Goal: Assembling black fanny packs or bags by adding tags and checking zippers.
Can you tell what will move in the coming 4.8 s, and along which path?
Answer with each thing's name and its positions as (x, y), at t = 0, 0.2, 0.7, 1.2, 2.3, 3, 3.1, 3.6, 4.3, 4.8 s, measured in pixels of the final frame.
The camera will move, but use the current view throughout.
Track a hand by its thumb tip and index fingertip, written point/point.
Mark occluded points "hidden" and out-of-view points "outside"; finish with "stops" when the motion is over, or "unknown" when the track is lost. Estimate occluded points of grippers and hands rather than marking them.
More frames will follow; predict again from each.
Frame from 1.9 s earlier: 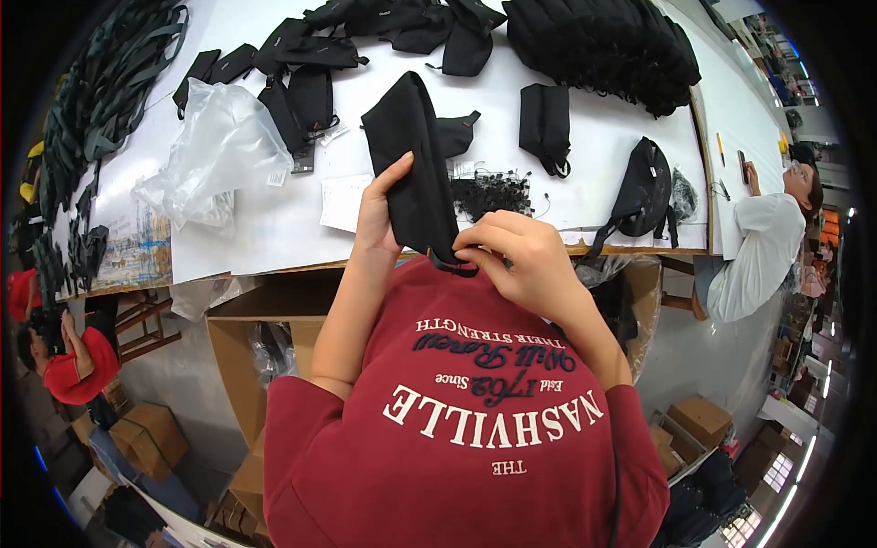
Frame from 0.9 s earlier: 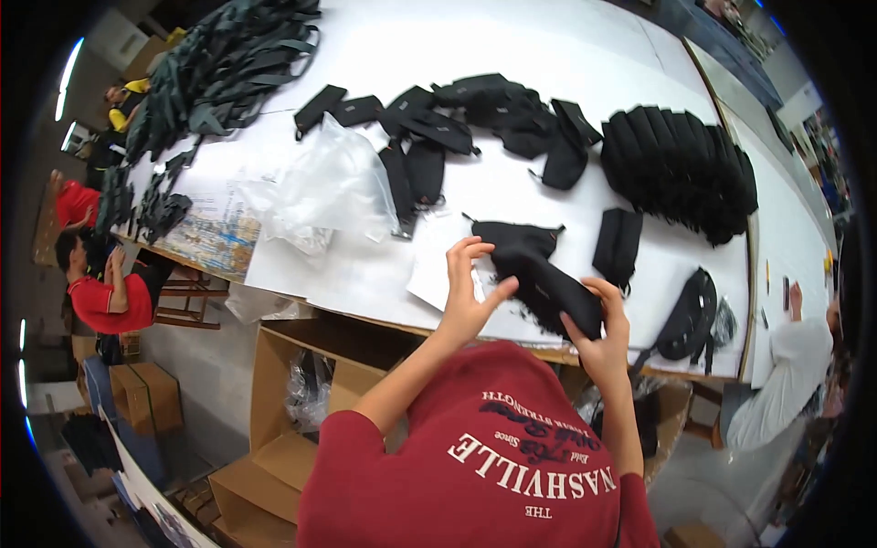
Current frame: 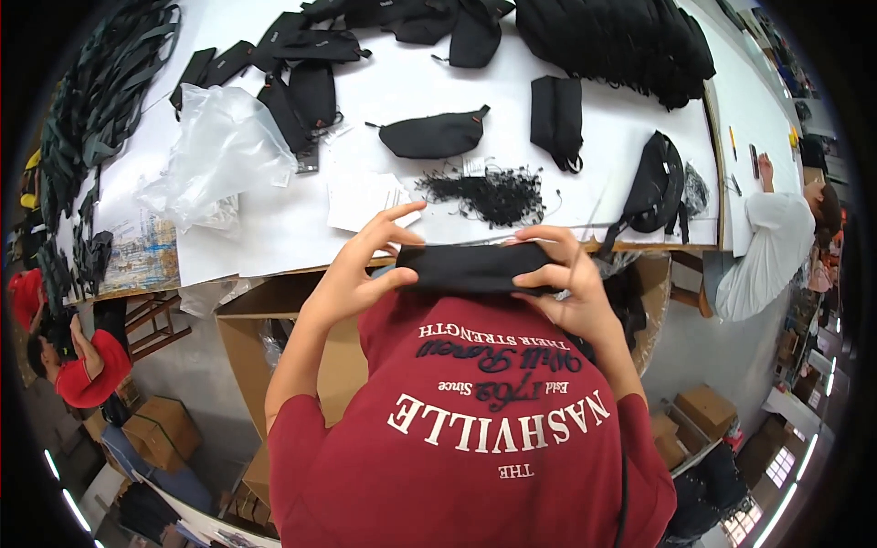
black zippered pouch: (474, 267) (473, 294) (475, 290) (487, 201) (588, 123) stops
black tag string: hidden hidden hidden hidden (559, 200) (560, 203) (568, 205) (569, 204) (564, 204) (579, 188)
left hand: (420, 272)/(417, 249) (425, 284)/(427, 268) (425, 291)/(411, 284) (409, 192)/(398, 160) (361, 208)/(330, 192) (352, 208)/(326, 203) (353, 207)/(325, 201) (348, 204)/(323, 191) (348, 205)/(326, 193) (355, 203)/(342, 197)
right hand: (518, 298)/(524, 284) (519, 331)/(524, 304) (533, 287)/(538, 275) (553, 208)/(555, 205) (589, 140)/(600, 133) (561, 219)/(566, 219) (582, 216)/(586, 214) (563, 219)/(568, 217) (567, 209)/(572, 208) (591, 177)/(595, 178)

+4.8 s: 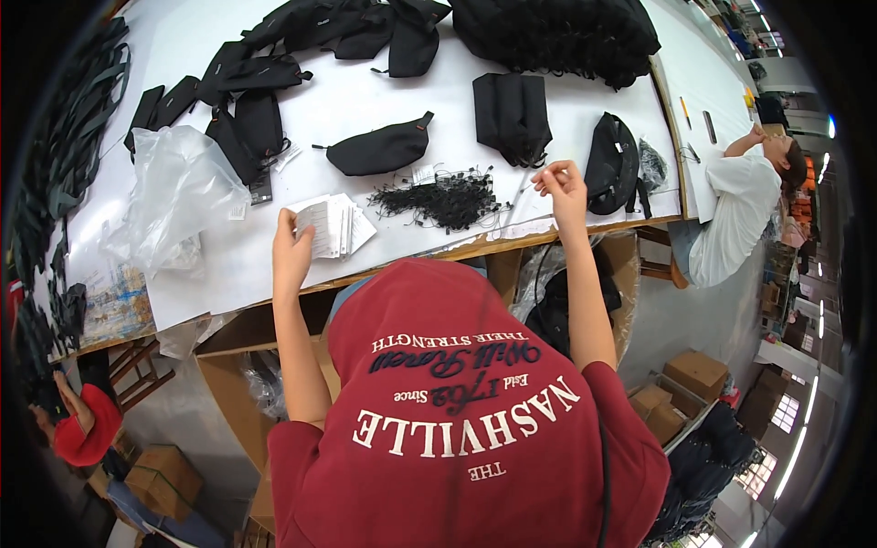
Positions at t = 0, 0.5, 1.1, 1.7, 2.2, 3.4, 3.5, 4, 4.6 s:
black zippered pouch: (378, 148) (378, 148) (378, 148) (378, 148) (375, 151) (389, 188) (392, 188) (445, 177) (444, 187)
black and white hang tag: (312, 226) (399, 241) (398, 251) (534, 215) (557, 206) (553, 191) (564, 192) (630, 158) (614, 189)
black tag string: (533, 182) (425, 220) (427, 226) (437, 202) hidden hidden hidden (455, 193) (452, 189)
left hand: (313, 227)/(300, 223) (416, 239)/(403, 203) (402, 238)/(409, 234) (439, 179)/(439, 184) (432, 139)/(431, 133) (357, 211)/(357, 208) (360, 208)/(361, 205) (453, 199)/(452, 196) (451, 192)/(449, 191)
right hand: (543, 170)/(547, 171) (437, 228)/(441, 223) (431, 232)/(434, 224) (445, 219)/(447, 224) (469, 219)/(468, 220) (415, 203)/(410, 198) (420, 203)/(415, 198) (477, 186)/(467, 177) (471, 188)/(467, 179)

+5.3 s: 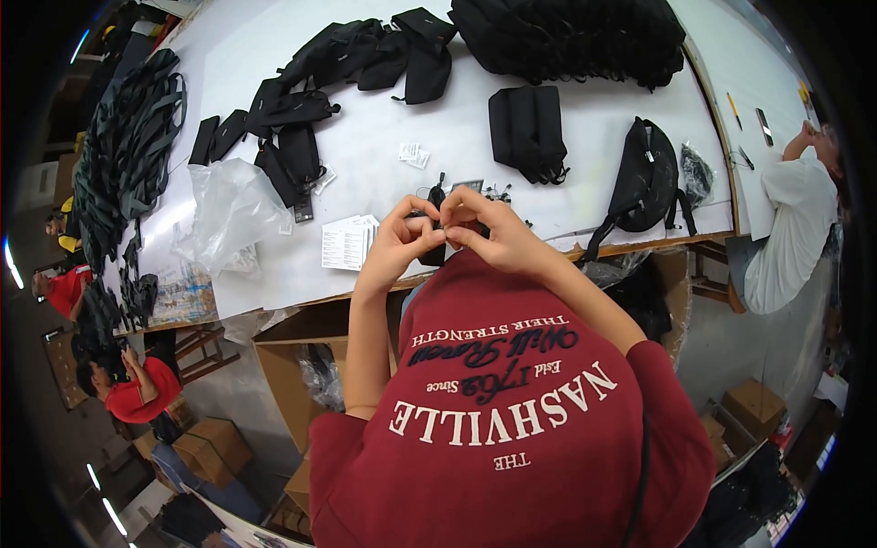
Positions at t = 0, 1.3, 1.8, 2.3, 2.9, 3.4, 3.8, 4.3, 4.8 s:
black zippered pouch: (433, 233) (428, 272) (420, 252) (425, 241) (440, 275) (396, 250) (435, 278) (441, 291) (454, 252)
black and white hang tag: (467, 189) (453, 247) (459, 204) (467, 213) (452, 228) (515, 200) (543, 134) (465, 163) (480, 165)
black tag string: (443, 226) (480, 242) (495, 224) (499, 232) (476, 202) (466, 189) hidden hidden hidden
left hand: (444, 233)/(437, 216) (401, 278)/(400, 258) (397, 269)/(392, 259) (405, 257)/(402, 249) (405, 297)/(406, 292) (376, 255)/(376, 254) (435, 318)/(433, 295) (444, 323)/(448, 310) (421, 275)/(416, 262)
right hand: (451, 233)/(451, 221) (492, 232)/(480, 196) (512, 217)/(493, 178) (516, 226)/(498, 188) (468, 261)/(453, 244) (507, 217)/(506, 189) (547, 134)/(542, 139) (474, 158)/(473, 191) (484, 179)/(501, 190)

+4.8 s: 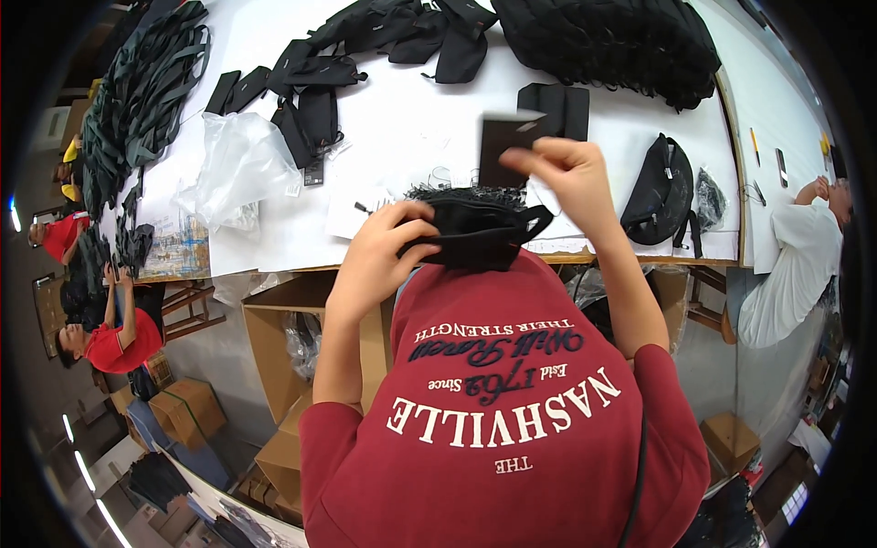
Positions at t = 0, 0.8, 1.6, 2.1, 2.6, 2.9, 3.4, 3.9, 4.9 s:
black zippered pouch: (469, 233) (488, 228) (455, 164) (430, 174) (459, 207) (460, 207) (466, 206) (404, 151) (401, 156)
left hand: (432, 252)/(428, 238) (427, 143)/(428, 125) (450, 173)/(449, 145) (406, 163)/(415, 146) (448, 174)/(457, 161) (442, 168)/(457, 140) (451, 120)/(468, 114) (361, 64)/(383, 70) (351, 72)/(373, 74)
right hand: (511, 162)/(526, 177) (525, 255)/(528, 242) (502, 203)/(499, 192) (500, 166)/(489, 160) (489, 135)/(494, 122) (489, 145)/(492, 138) (480, 129)/(489, 121) (452, 220)/(454, 208) (469, 243)/(466, 228)

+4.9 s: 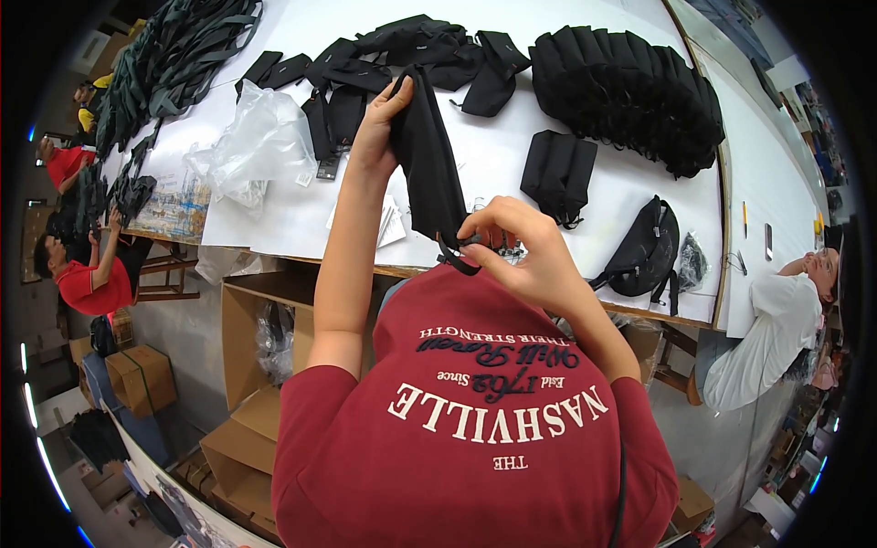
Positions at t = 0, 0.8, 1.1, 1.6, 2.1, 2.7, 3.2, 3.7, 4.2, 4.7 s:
black zippered pouch: (428, 162) (431, 169) (427, 163) (473, 202) (491, 249) (446, 244) (326, 224) (291, 220) (329, 218) (418, 217)
left hand: (400, 78)/(418, 85) (413, 89)/(427, 102) (403, 84)/(419, 96) (426, 151)/(445, 157) (449, 248)/(444, 208) (395, 224)/(387, 221) (305, 230)/(294, 219) (276, 232)/(273, 226) (308, 209)/(308, 193) (385, 202)/(379, 195)
right hand: (472, 251)/(472, 236) (465, 235)/(468, 223) (473, 246)/(471, 237) (519, 244)/(505, 205) (531, 265)/(527, 236) (509, 228)/(518, 234) (361, 208)/(370, 203) (323, 194)/(330, 197) (360, 216)/(370, 204) (469, 211)/(473, 204)

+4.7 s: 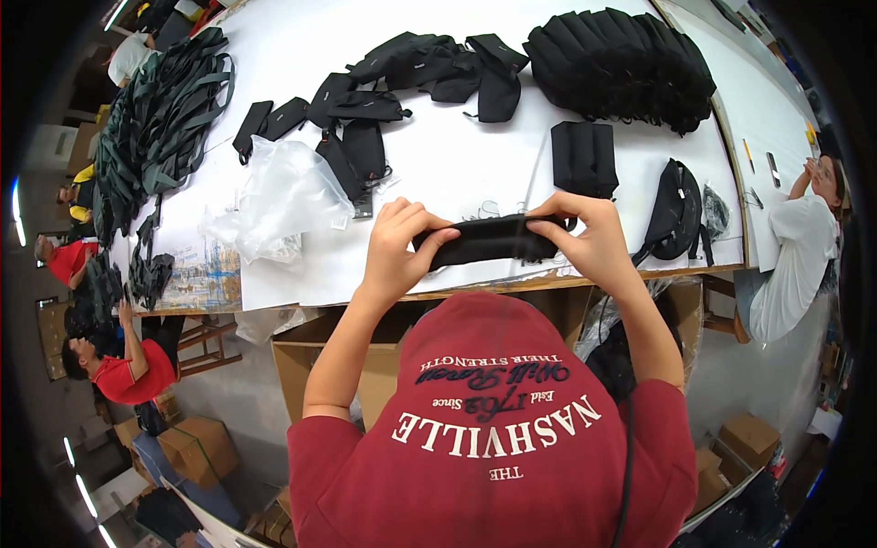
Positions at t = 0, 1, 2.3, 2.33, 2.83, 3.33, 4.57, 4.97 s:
black zippered pouch: (489, 240) (566, 247) (574, 198) (574, 199) (639, 154) (623, 161) stops
left hand: (452, 232)/(444, 227) (487, 259)/(492, 251) (546, 271)/(551, 230) (551, 272)/(555, 230) (543, 286)/(542, 280) (497, 270)/(498, 264) (393, 258)/(353, 249) (382, 263)/(367, 264)
right hand: (537, 224)/(538, 217) (578, 243)/(571, 239) (598, 181)/(585, 177) (598, 181)/(585, 177) (653, 163)/(654, 159) (611, 178)/(618, 168) (575, 195)/(581, 180) (482, 213)/(485, 210)

